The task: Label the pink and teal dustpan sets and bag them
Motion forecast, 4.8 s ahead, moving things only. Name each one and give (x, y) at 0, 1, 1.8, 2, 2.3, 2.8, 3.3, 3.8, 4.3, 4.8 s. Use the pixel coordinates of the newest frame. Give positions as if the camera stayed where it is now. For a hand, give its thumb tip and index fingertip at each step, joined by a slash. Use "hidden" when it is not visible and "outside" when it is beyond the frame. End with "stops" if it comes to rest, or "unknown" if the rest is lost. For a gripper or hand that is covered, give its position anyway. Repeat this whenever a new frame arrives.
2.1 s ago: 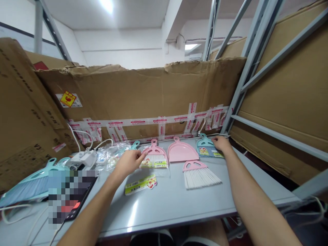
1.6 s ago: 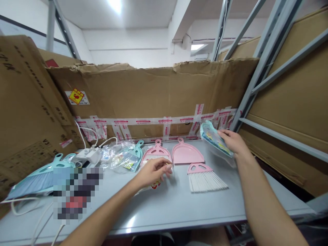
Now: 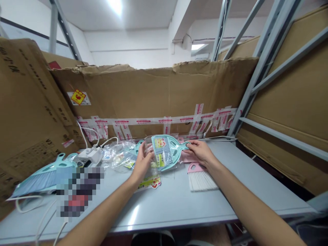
teal dustpan: (168, 152) (166, 152) (170, 150) (174, 148) (183, 144) (175, 148) (172, 151) (171, 152) (167, 149) (167, 148)
teal brush with blue bristles: (167, 152) (165, 152) (166, 153) (162, 153) (160, 151) (165, 155) (165, 164) (168, 160) (165, 158) (166, 157)
green and yellow label card: (159, 152) (157, 152) (154, 152) (150, 149) (147, 148) (149, 152) (152, 155) (155, 164) (153, 159) (154, 158)
clear plastic bag: (165, 154) (168, 152) (171, 150) (175, 148) (185, 145) (178, 147) (175, 151) (173, 150) (170, 145) (171, 144)
left hand: (154, 151)/(148, 141) (159, 154)/(158, 148) (158, 152)/(157, 146) (158, 153)/(155, 147) (155, 151)/(153, 147) (158, 156)/(157, 151) (160, 160)/(158, 158) (162, 162)/(160, 159) (159, 158)/(158, 155) (158, 158)/(157, 155)

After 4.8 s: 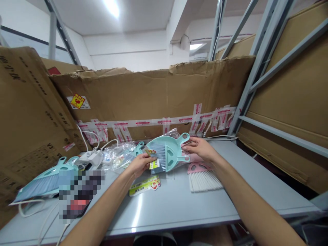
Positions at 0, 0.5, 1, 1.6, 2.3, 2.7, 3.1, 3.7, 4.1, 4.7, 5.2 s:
teal dustpan: (166, 150) (153, 139) (87, 118) (142, 133) (181, 177) (181, 177) (188, 179) (180, 192) (183, 194) (194, 158) (189, 158)
teal brush with blue bristles: (165, 158) (154, 148) (93, 127) (139, 141) (198, 149) (210, 155) (219, 157) (245, 202) (239, 163) (220, 154) (227, 153)
pink brush with white bristles: (202, 177) (202, 177) (202, 177) (202, 177) (202, 177) (202, 177) (202, 177) (206, 180) (220, 151) hidden hidden
green and yellow label card: (153, 160) (142, 152) (87, 138) (127, 144) (155, 158) (150, 179) (147, 184) stops
clear plastic bag: (170, 146) (197, 122) (134, 149) (117, 158) stops
left hand: (158, 159)/(157, 157) (148, 150)/(147, 148) (99, 133)/(98, 129) (141, 145)/(139, 142) (160, 156)/(159, 155) (149, 184)/(150, 174) (195, 187)/(193, 161) (196, 173)/(190, 170) (196, 175)/(190, 172) (188, 140)/(183, 144) (158, 149)/(157, 151)
right hand: (182, 149)/(182, 144) (207, 127)/(212, 127) (140, 141)/(137, 141) (157, 123)/(159, 126) (201, 130)/(203, 130) (201, 134)/(200, 134) (203, 135)/(203, 136) (212, 163)/(213, 168) (219, 140)/(225, 142) (206, 133)/(207, 137) (188, 145)/(182, 146)

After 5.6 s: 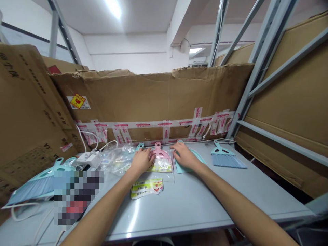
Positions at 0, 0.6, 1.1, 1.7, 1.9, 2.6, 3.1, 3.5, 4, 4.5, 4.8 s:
pink dustpan: (160, 159) (161, 150) (176, 154) (168, 153) (169, 153) (169, 152) (167, 151) (167, 151) (166, 149) (170, 149) (165, 150)
pink brush with white bristles: (160, 161) (161, 154) (174, 154) (167, 153) (168, 153) (168, 153) (165, 151) (164, 151) (163, 150) stops
green and yellow label card: (160, 167) (159, 167) (170, 160) (160, 154) (161, 154) (159, 154) (156, 153) stops
clear plastic bag: (161, 166) (160, 160) (173, 159) (168, 153) (170, 152) (170, 150) (170, 146) (173, 146) (176, 143) (177, 138) (181, 137)
left hand: (154, 156)/(152, 153) (152, 142)/(154, 141) (157, 143)/(160, 145) (165, 157)/(162, 150) (166, 157)/(163, 150) (165, 157)/(163, 150) (160, 155)/(159, 149) stops
right hand: (173, 152)/(169, 150) (172, 147)/(174, 133) (184, 140)/(186, 138) (185, 148)/(182, 146) (186, 148)/(182, 146) (187, 149)/(184, 144) (186, 142)/(185, 141) (191, 136)/(182, 143) (188, 143)/(188, 144) (190, 138)/(191, 131) (195, 136)/(193, 132)

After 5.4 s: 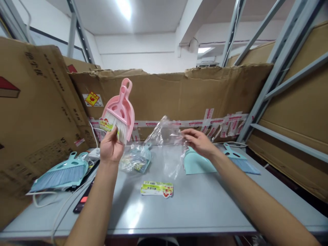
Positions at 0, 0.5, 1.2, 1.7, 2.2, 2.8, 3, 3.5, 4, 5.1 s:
pink dustpan: (119, 115) (144, 127) (174, 152) (175, 152) (169, 150) (184, 151) (205, 161) (193, 160) (198, 163) (203, 163)
pink brush with white bristles: (117, 120) (136, 127) (182, 152) (184, 152) (235, 159) (243, 163) stops
green and yellow label card: (110, 128) (130, 134) (164, 153) (165, 153) (161, 151) (162, 149) (161, 149) (164, 171) (164, 154) (168, 169)
clear plastic bag: (167, 146) (135, 157) stops
left hand: (114, 126)/(112, 118) (138, 134)/(135, 125) (167, 153)/(164, 145) (168, 154)/(166, 147) (165, 151)/(162, 145) (166, 148)/(166, 146) (166, 150)/(165, 153) (167, 176)/(161, 177) (166, 152)/(164, 148) (151, 140)/(150, 140)
right hand: (184, 135)/(182, 133) (153, 125)/(151, 129) (189, 142)/(190, 144) (190, 141)/(192, 143) (227, 137)/(228, 138) (199, 137)/(200, 137) (202, 136)/(203, 137) (193, 137)/(194, 139) (192, 140)/(193, 141) (167, 166)/(165, 163)

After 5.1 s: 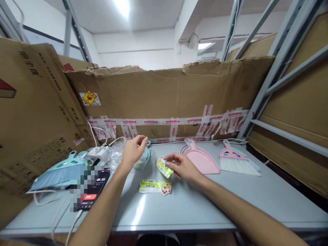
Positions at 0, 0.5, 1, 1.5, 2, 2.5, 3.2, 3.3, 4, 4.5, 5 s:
green and yellow label card: (165, 167) (161, 151) (157, 183) stops
teal dustpan: (142, 156) (142, 156) (142, 156) (143, 154) (169, 148) (166, 147) (162, 149) (162, 149) (164, 149) (161, 146) (168, 151)
teal brush with blue bristles: hidden hidden hidden hidden (169, 150) (164, 148) (162, 151) (162, 151) (164, 151) (161, 147) (166, 152)
green and yellow label card: hidden hidden hidden hidden (165, 155) (157, 152) (155, 153) (155, 153) (158, 155) (152, 151) (156, 154)
clear plastic bag: hidden hidden hidden (141, 159) (169, 151) (168, 146) (166, 144) (166, 144) (173, 140) (183, 135) (190, 155)
left hand: (149, 139)/(148, 139) (159, 155)/(160, 149) (155, 154)/(158, 154) (148, 153)/(148, 147) (148, 152)/(147, 142) (162, 146)/(163, 145) (160, 146)/(160, 144) (160, 146)/(161, 143) (159, 145)/(167, 146) (154, 141)/(160, 141) (160, 143)/(161, 144)
right hand: (165, 164)/(164, 161) (167, 163)/(164, 167) (169, 152)/(170, 154) (149, 151)/(151, 152) (180, 135)/(181, 137) (182, 136)/(183, 138) (171, 129)/(170, 133) (170, 130)/(169, 134) (172, 118)/(174, 123) (192, 118)/(192, 122) (185, 139)/(185, 138)

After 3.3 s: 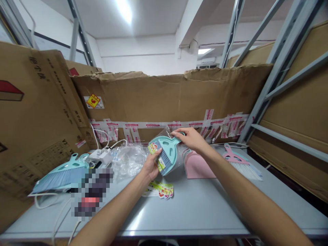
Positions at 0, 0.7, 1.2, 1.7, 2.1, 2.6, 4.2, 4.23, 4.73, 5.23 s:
teal dustpan: (166, 153) (167, 153) (164, 150) (171, 155) (172, 156) (170, 155) (137, 127) (133, 126) (118, 125) (134, 130)
teal brush with blue bristles: (164, 154) (165, 154) (162, 150) (168, 155) (169, 156) (166, 154) (136, 132) (132, 131) (120, 129) (136, 134)
green and yellow label card: (157, 156) (159, 159) (154, 155) (158, 158) (160, 159) (156, 157) (130, 143) (126, 141) (114, 141) (129, 144)
clear plastic bag: (168, 148) (175, 143) (184, 139) (193, 159) (193, 164) (190, 168) (176, 148) (170, 149) (134, 161) (120, 162)
left hand: (162, 149)/(162, 147) (161, 148)/(168, 149) (156, 144)/(161, 145) (162, 147)/(163, 147) (163, 148)/(165, 146) (159, 146)/(160, 145) (127, 132)/(129, 128) (127, 132)/(129, 128) (111, 130)/(111, 129) (129, 133)/(128, 133)
right hand: (172, 133)/(171, 138) (174, 122)/(176, 127) (194, 122)/(194, 126) (187, 142)/(187, 142) (191, 146)/(187, 144) (188, 145)/(184, 144) (179, 140)/(178, 133) (173, 141)/(172, 135) (134, 146)/(130, 143) (129, 161)/(127, 155)

